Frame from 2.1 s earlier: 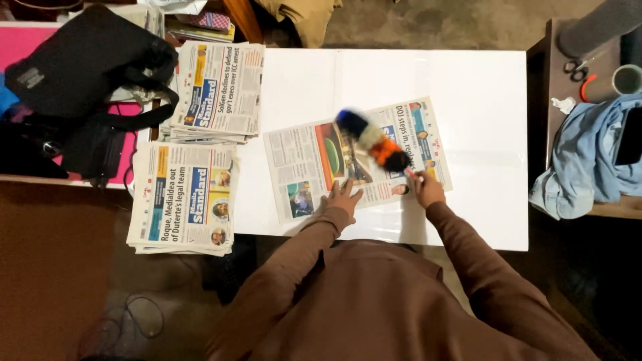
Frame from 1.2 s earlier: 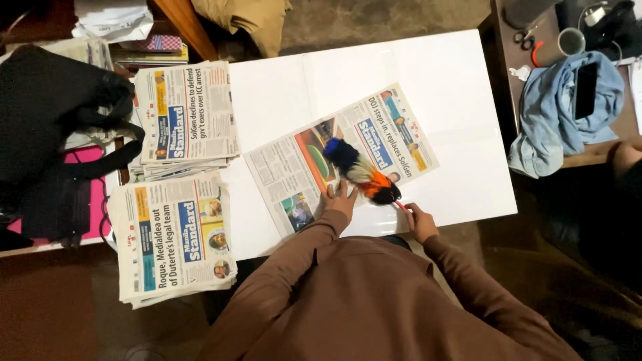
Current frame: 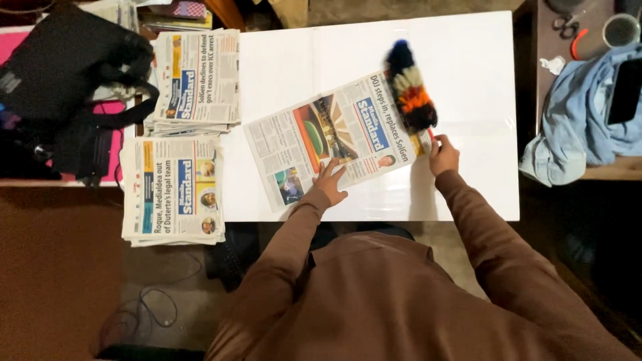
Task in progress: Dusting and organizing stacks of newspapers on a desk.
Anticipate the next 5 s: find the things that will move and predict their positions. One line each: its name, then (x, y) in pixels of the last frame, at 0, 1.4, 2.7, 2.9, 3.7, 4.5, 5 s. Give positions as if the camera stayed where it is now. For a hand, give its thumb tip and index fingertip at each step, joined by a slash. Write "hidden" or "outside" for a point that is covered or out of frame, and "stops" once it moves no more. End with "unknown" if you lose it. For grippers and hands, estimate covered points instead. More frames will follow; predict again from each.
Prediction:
multicolored duster with red handle: (414, 99) (319, 171) (405, 201) (456, 180) (389, 102) (396, 132) (474, 120)
left hand: (344, 195)/(345, 167) (362, 192)/(350, 164) (368, 178)/(362, 149) (357, 184)/(355, 160) (350, 203)/(345, 170) (352, 199)/(347, 169) (348, 190)/(346, 180)
right hand: (437, 138)/(437, 138) (355, 209)/(352, 199) (439, 232)/(443, 225) (468, 222)/(466, 217) (407, 139)/(407, 138) (420, 166)/(421, 164) (479, 172)/(482, 166)

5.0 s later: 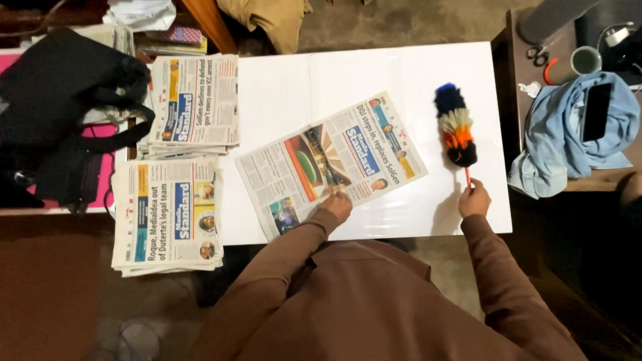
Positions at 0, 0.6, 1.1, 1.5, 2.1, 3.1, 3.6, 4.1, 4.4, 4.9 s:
multicolored duster with red handle: (458, 137) (476, 145) (476, 145) (476, 145) (476, 145) (476, 145) (476, 145) (489, 133) (375, 136) (321, 229)
newspaper with 'DOJ steps in' headline: (331, 166) (335, 160) (344, 146) (349, 143) (363, 139) (352, 140) (360, 137) stops
left hand: (343, 209)/(341, 199) (354, 210)/(348, 192) (358, 178)/(359, 176) (375, 169)/(374, 160) (392, 153)/(388, 148) (299, 108)/(288, 87) (276, 156)/(268, 141) (322, 186)/(309, 166) (338, 187)/(341, 184) (281, 266)/(282, 264)
right hand: (468, 187)/(470, 181) (383, 197)/(380, 198) (383, 178)/(368, 182) (390, 163)/(376, 164) (402, 155)/(397, 155) (438, 151)/(450, 133) (484, 154)/(495, 144) (466, 174)/(470, 170) (346, 181)/(347, 175) (365, 206)/(363, 192)

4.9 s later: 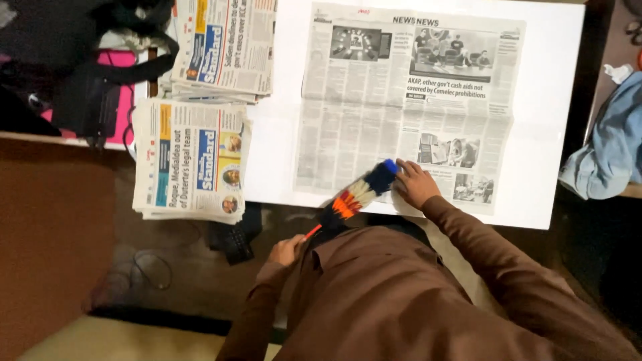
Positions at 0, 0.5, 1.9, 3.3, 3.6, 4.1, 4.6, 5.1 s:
multicolored duster with red handle: (346, 205) (351, 198) (358, 128) (297, 43) (373, 65) (355, 95) (342, 129) (317, 147)
left hand: (304, 239)/(304, 235) (314, 246)/(315, 239) (315, 169)/(317, 167) (302, 101)/(304, 103) (333, 107)/(332, 108) (321, 139)/(321, 140) (313, 175)/(313, 175) (301, 201)/(302, 199)
right hand: (398, 189)/(398, 174) (393, 197)/(383, 179) (389, 199)/(378, 179) (390, 193)/(381, 169) stops

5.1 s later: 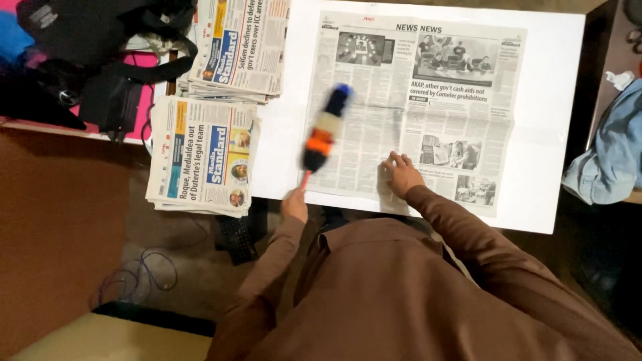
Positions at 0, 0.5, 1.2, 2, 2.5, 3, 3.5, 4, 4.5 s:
multicolored duster with red handle: (320, 141) (354, 128) (505, 232) (510, 156) (507, 119) (507, 63) (476, 47) (481, 169) (469, 220)
left hand: (303, 192)/(305, 191) (375, 195)/(378, 187) (408, 222)/(427, 202) (411, 208)/(419, 186) (413, 206)/(417, 182) (417, 206)/(416, 181) (417, 208)/(418, 181) (413, 194)/(424, 172) (411, 208)/(431, 184)
right hand: (390, 184)/(383, 162) (367, 157)/(366, 152) (485, 260)/(481, 264) (504, 186)/(500, 192) (508, 148)/(506, 154) (516, 99)/(512, 98) (493, 73)/(495, 78) (489, 199)/(486, 199) (471, 250)/(471, 251)

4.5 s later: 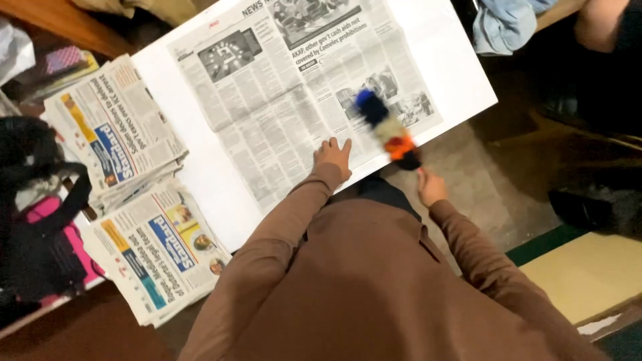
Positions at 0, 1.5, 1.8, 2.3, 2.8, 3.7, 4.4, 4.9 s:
multicolored duster with red handle: (399, 146) (408, 11) outside (412, 4) stops
newspaper with 'DOJ steps in' headline: (306, 85) (306, 85) (306, 85) (306, 85) (306, 85) (299, 96) (303, 103) (306, 90)
left hand: (347, 171)/(348, 140) (362, 167)/(343, 147) (355, 156)/(345, 142) (398, 148)/(401, 131) (381, 160)/(384, 143) (397, 154)/(392, 135) (347, 119)/(345, 106) (259, 167)/(254, 163)
right hand: (419, 169)/(420, 169) (428, 41)/(432, 42) (418, 42)/(431, 16) (404, 103)/(416, 91) (398, 119)/(402, 120) (393, 117)/(395, 124) (375, 132)/(375, 113) (384, 145)/(373, 117)

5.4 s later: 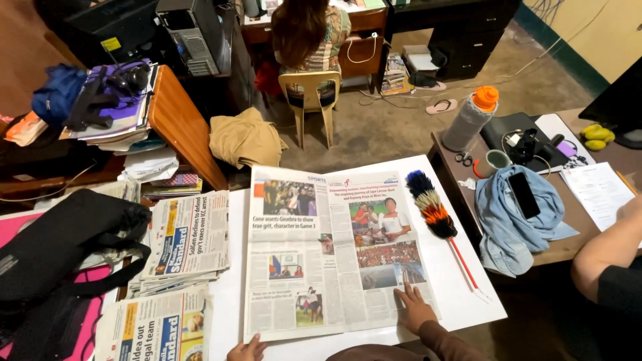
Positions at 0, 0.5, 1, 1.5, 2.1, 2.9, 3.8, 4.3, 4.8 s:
multicolored duster with red handle: (435, 215) (434, 218) (411, 218) (346, 251) (330, 267) (282, 327) (275, 290) (290, 286) (255, 275)
left hand: (257, 334)/(256, 336) (257, 348)/(242, 344) (308, 342)/(303, 314) (359, 335)/(361, 313) (308, 324)/(309, 317) outside (268, 346)/(268, 340) (279, 343)/(280, 336) (260, 326)/(260, 323)
right hand: (400, 321)/(395, 290) (455, 278)/(468, 267) (430, 275)/(426, 277) (371, 312)/(367, 314) (336, 329)/(331, 316) (362, 329)/(344, 302) stops

